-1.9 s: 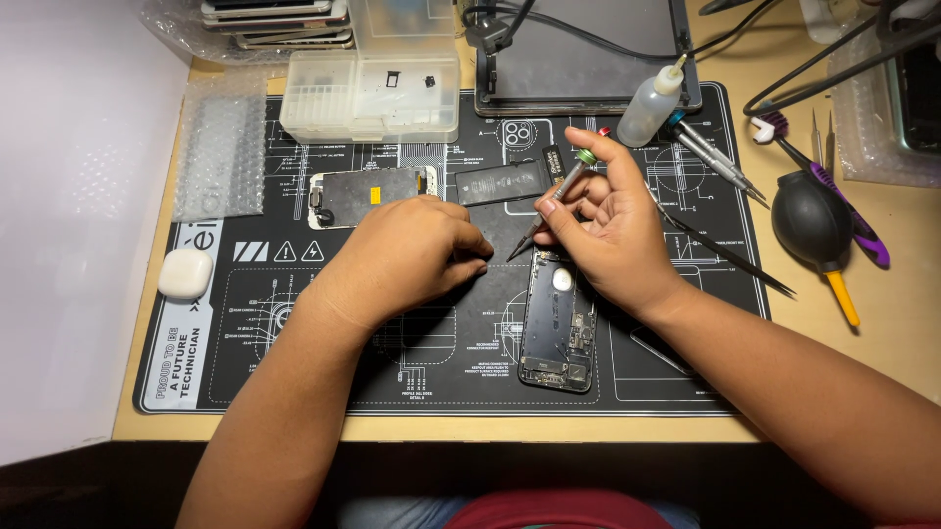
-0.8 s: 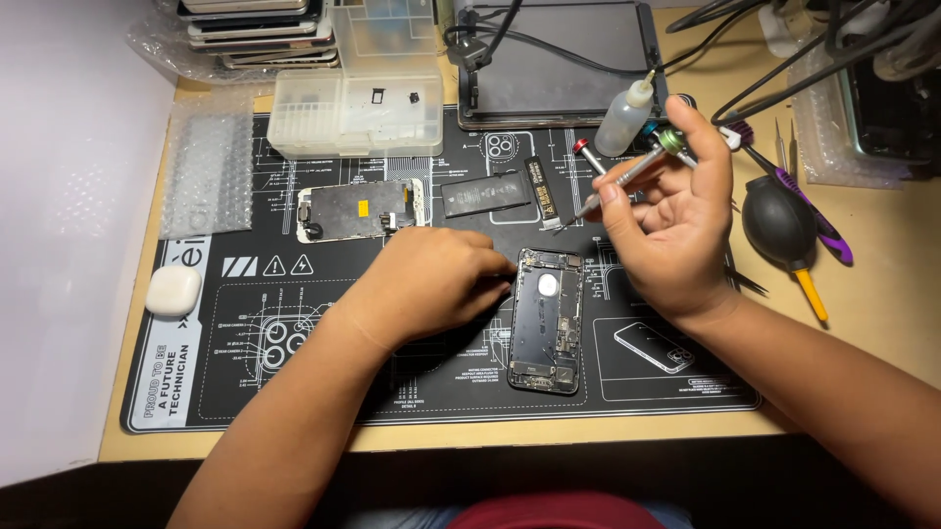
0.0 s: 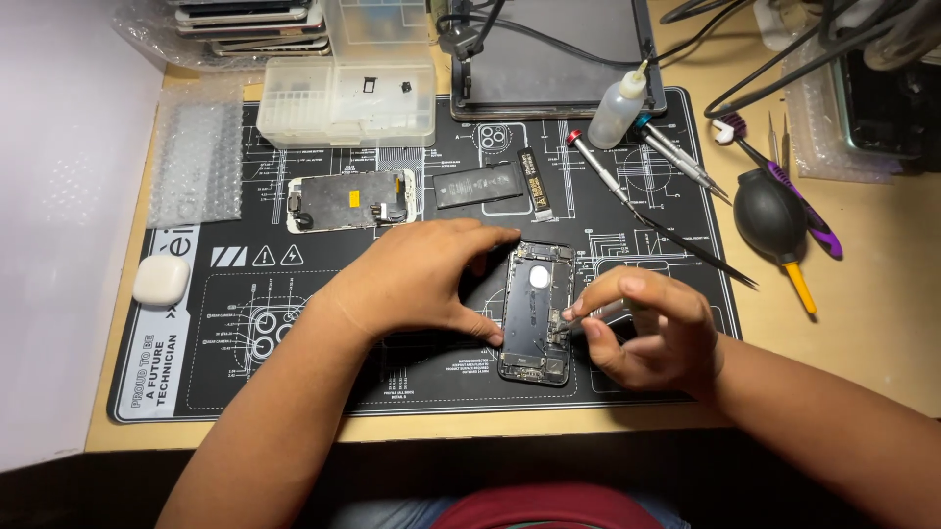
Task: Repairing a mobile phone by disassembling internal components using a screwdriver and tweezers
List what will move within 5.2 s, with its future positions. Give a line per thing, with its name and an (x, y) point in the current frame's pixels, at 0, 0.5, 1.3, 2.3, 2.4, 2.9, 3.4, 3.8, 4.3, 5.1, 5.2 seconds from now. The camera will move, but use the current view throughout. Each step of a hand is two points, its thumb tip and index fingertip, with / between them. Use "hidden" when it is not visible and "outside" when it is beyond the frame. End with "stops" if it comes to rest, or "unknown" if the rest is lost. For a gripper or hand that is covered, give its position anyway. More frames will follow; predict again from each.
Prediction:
green-capped precision screwdriver: (588, 314) (602, 302) (620, 232) (610, 232) (609, 232) (613, 229) (628, 221) (638, 187) stops
left hand: (503, 348)/(509, 237) (505, 354)/(514, 240) (552, 334)/(552, 261) (553, 336)/(554, 261) (551, 337)/(552, 262) (554, 335)/(556, 261) (553, 333)/(556, 252) (549, 296)/(552, 238) stops
right hand: (579, 321)/(620, 279) (593, 311)/(632, 271) (607, 238)/(649, 182) (602, 237)/(632, 181) (601, 238)/(632, 182) (603, 239)/(642, 180) (616, 231)/(671, 167) (637, 188)/(690, 129) stops

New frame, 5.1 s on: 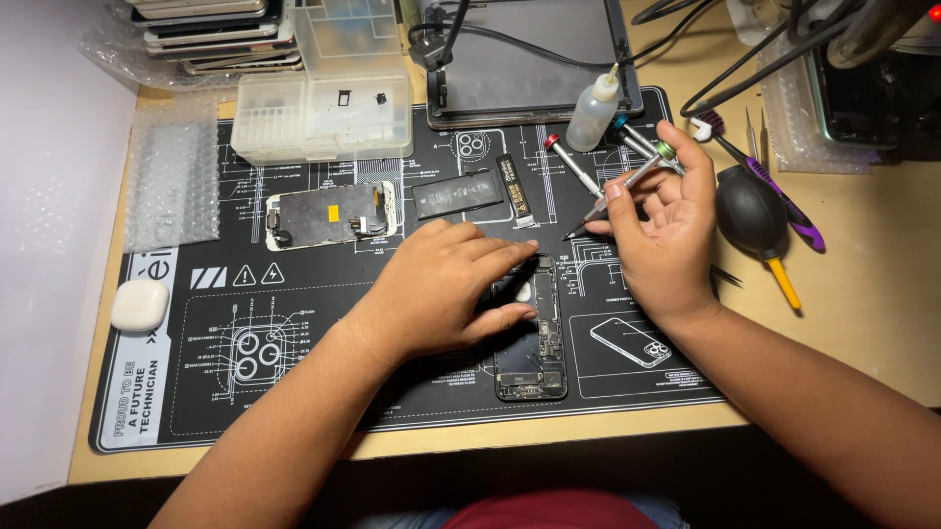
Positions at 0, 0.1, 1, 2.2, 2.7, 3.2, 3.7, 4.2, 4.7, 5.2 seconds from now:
green-capped precision screwdriver: (620, 191) (620, 191) (619, 191) (619, 188) (619, 188) (619, 189) (619, 189) (623, 196) (597, 236) (590, 235)
left hand: (532, 309)/(531, 249) (532, 309)/(531, 249) (532, 309)/(533, 250) (532, 309)/(531, 249) (533, 312)/(531, 252) (530, 310)/(531, 251) (533, 312)/(531, 252) (531, 313)/(531, 264) (528, 309)/(525, 274) (528, 310)/(523, 272)
right hand: (614, 186)/(669, 128) (615, 186)/(667, 128) (614, 184)/(668, 127) (614, 183)/(667, 126) (614, 184)/(667, 127) (616, 184)/(668, 125) (616, 184)/(667, 126) (615, 194)/(673, 134) (583, 245)/(622, 186) (580, 244)/(613, 184)

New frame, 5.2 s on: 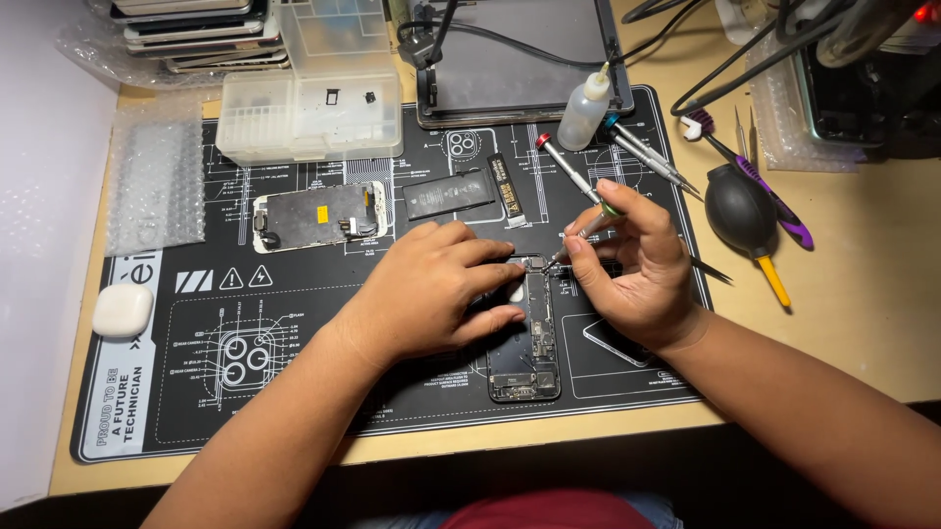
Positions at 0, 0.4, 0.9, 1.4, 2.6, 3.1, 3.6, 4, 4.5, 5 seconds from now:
green-capped precision screwdriver: (582, 235) (582, 235) (580, 234) (571, 246) (623, 156) (625, 167) (620, 175) (621, 175) (613, 190) (615, 188)
right hand: (572, 244)/(605, 183) (573, 240)/(605, 180) (569, 241)/(601, 180) (560, 254)/(590, 205) (620, 155)/(670, 117) (624, 162)/(680, 113) (623, 167)/(670, 111) (624, 166)/(673, 112) (608, 179)/(657, 125) (610, 175)/(657, 120)

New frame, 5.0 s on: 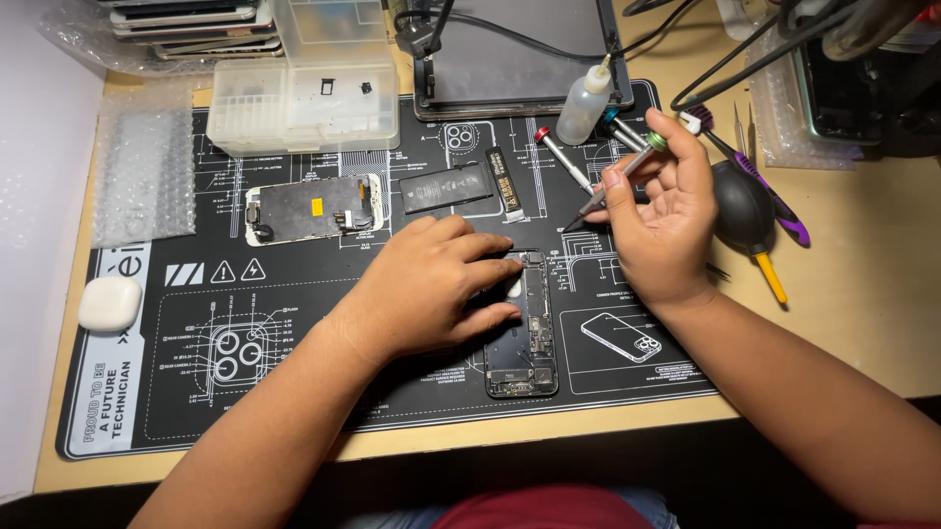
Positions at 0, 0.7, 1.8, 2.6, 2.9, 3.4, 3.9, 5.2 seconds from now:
green-capped precision screwdriver: (615, 182) (619, 183) (581, 238) (581, 237) (580, 236) (607, 187) (609, 184) (600, 181)
right hand: (610, 169)/(659, 114) (616, 171)/(670, 118) (573, 239)/(606, 189) (572, 239)/(601, 189) (573, 239)/(602, 187) (601, 180)/(650, 124) (596, 175)/(646, 118) (600, 170)/(638, 118)

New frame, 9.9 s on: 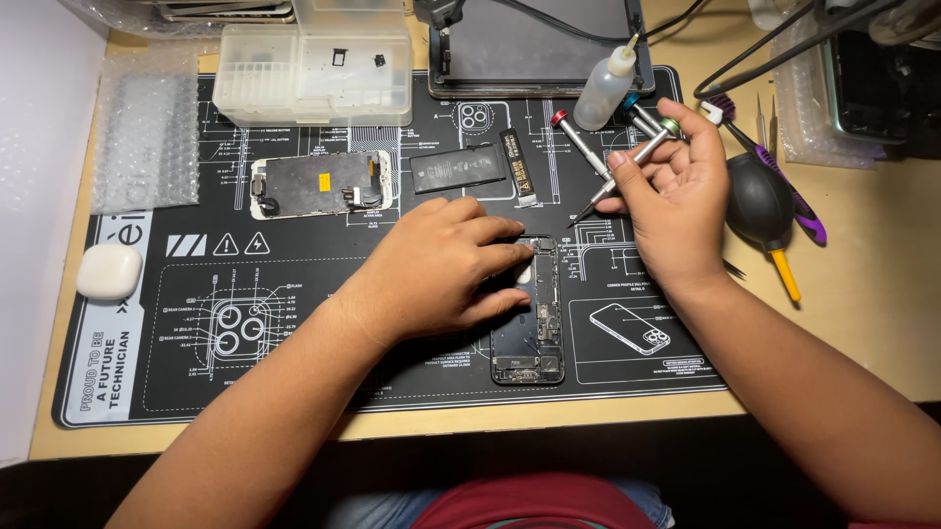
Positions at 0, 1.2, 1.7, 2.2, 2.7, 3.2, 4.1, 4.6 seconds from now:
green-capped precision screwdriver: (625, 172) (625, 172) (630, 184) (598, 224) (597, 221) (592, 224) (574, 240) (565, 241)
right hand: (615, 154)/(664, 107) (616, 152)/(663, 107) (613, 183)/(675, 122) (583, 227)/(632, 174) (585, 220)/(630, 168) (580, 223)/(620, 173) (571, 240)/(569, 217) (564, 238)/(564, 214)

